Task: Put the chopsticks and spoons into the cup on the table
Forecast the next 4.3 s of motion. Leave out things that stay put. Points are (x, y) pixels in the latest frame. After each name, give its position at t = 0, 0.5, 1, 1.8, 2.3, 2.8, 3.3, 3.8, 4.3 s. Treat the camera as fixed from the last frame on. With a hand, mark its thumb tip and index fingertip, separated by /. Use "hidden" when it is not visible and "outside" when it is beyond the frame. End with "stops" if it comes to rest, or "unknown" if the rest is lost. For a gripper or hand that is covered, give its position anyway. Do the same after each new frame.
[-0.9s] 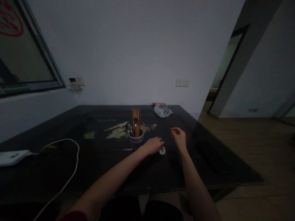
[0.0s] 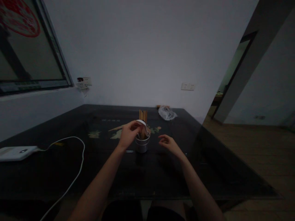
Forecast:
white ceramic spoon: (143, 125) (143, 127) (146, 131) (147, 135) stops
left hand: (144, 127)/(145, 127) (141, 128)/(142, 128) (143, 131)/(144, 131) (144, 133)/(143, 136) (143, 134)/(142, 134) (142, 130)/(143, 129) (126, 128)/(128, 128) (134, 135)/(137, 134) (135, 136)/(138, 136)
right hand: (159, 143)/(159, 138) (143, 149)/(145, 132) (140, 149)/(145, 133) stops

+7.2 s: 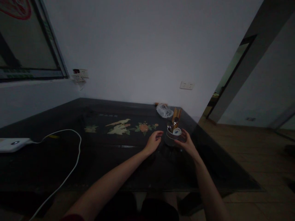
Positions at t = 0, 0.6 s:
left hand: (160, 138)/(163, 133) (139, 145)/(138, 148)
right hand: (175, 140)/(181, 129) (145, 142)/(151, 149)

